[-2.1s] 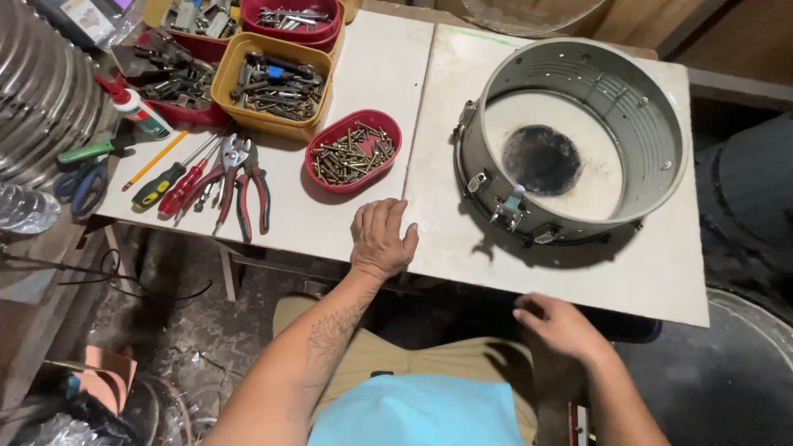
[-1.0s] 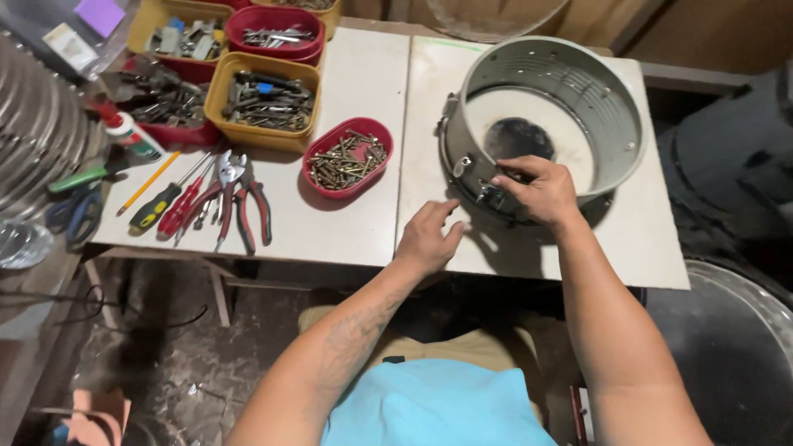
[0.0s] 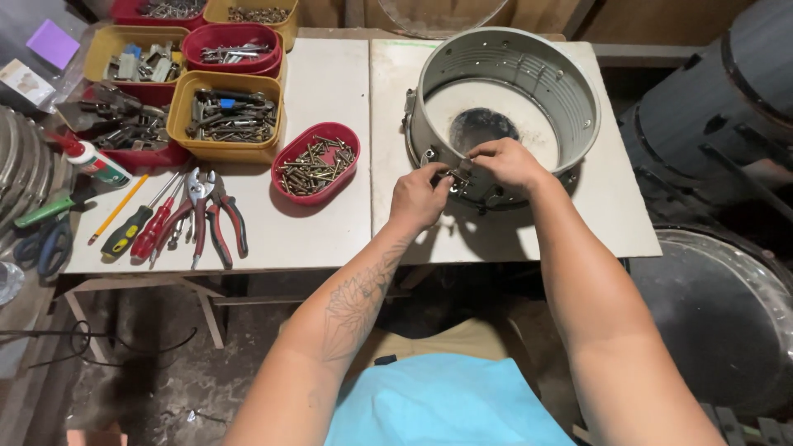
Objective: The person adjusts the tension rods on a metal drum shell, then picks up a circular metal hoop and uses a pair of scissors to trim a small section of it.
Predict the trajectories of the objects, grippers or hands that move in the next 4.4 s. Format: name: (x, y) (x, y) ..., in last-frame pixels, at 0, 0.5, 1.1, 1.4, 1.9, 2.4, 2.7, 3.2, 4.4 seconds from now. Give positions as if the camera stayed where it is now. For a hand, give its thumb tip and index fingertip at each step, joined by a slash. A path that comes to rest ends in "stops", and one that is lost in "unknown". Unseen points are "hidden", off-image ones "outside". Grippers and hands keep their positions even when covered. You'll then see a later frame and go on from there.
gray metal snare drum shell: (502, 118) (493, 133) (493, 131) (491, 134) (492, 142) (491, 136) (492, 135) (489, 131) (489, 139)
left hand: (450, 180)/(447, 169) (429, 203)/(426, 190) (429, 214)/(432, 198) (429, 212)/(432, 196) (464, 191)/(455, 182) (458, 180)/(448, 173) (463, 176)/(448, 173) (465, 167)/(440, 168) (455, 192)/(443, 183)
right hand: (469, 163)/(464, 158) (441, 182)/(441, 160) (444, 182)/(450, 168) (451, 175)/(454, 164) (482, 170)/(486, 82) (490, 164)/(509, 96) (486, 152)/(519, 112) (488, 196)/(495, 86) (470, 222)/(497, 141)

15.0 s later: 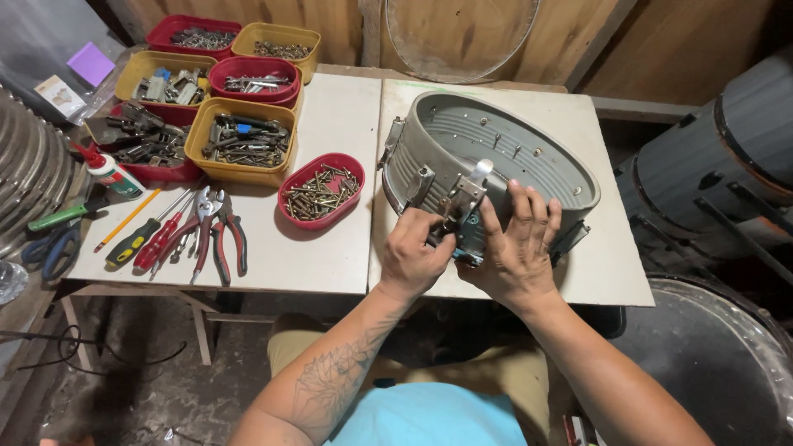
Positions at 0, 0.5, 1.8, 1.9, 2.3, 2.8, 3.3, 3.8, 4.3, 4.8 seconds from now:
left hand: (451, 232)/(442, 222) (447, 235)/(440, 227) (446, 237)/(442, 231) (448, 238)/(442, 229) (445, 239)/(441, 232) (451, 242)/(441, 226) (444, 244)/(435, 237) (442, 251)/(437, 235) (430, 268)/(432, 254) (419, 263)/(422, 242)
right hand: (455, 255)/(484, 195) (460, 258)/(465, 216) (462, 257)/(466, 212) (463, 256)/(467, 211) (462, 258)/(465, 212) (463, 262)/(465, 216) (465, 264)/(466, 216) (458, 265)/(460, 225) (461, 270)/(448, 252) (469, 269)/(470, 262)

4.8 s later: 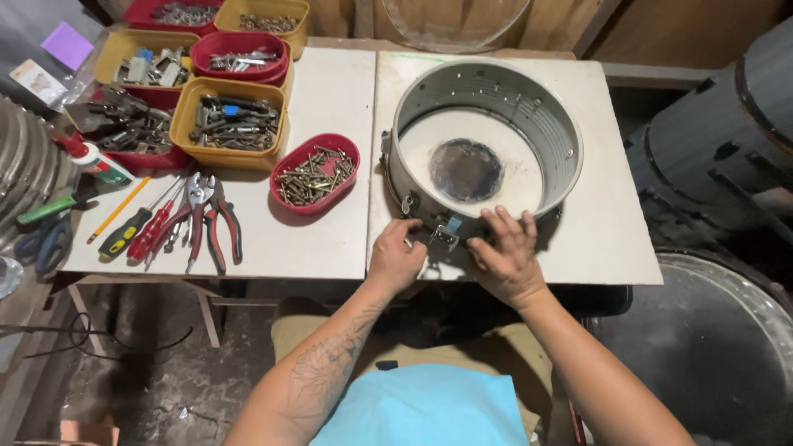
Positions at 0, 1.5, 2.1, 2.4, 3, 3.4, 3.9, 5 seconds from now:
left hand: (418, 245)/(421, 223) (400, 256)/(389, 231) (382, 254)/(371, 230) (387, 241)/(372, 217) (374, 240)/(370, 236) stops
right hand: (469, 250)/(470, 243) (439, 223)/(446, 202) (502, 207)/(514, 197) (497, 211)/(496, 211) (503, 215)/(506, 228) stops

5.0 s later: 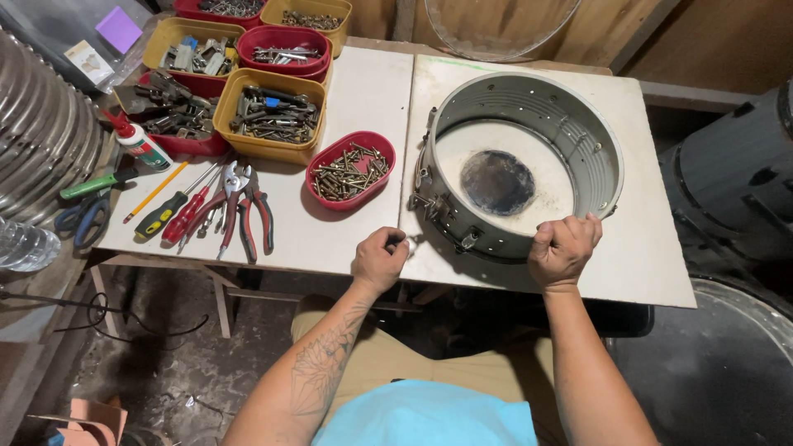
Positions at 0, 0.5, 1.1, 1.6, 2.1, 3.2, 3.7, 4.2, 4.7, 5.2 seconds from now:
left hand: (405, 245)/(401, 239) (407, 246)/(403, 238) (412, 247)/(403, 238) (431, 231)/(396, 188) (442, 223)/(435, 185) (435, 222)/(435, 184) (439, 227)/(430, 182) (424, 234)/(426, 217) (421, 226)/(431, 212) (399, 222)/(392, 198)
right hand: (545, 224)/(543, 238) (545, 225)/(543, 237) (544, 224)/(542, 237) (543, 225)/(542, 236) (543, 224)/(543, 236) (444, 211)/(462, 193) (438, 205)/(456, 204) (440, 205)/(456, 208) (442, 205)/(459, 209) (456, 209)/(475, 183)

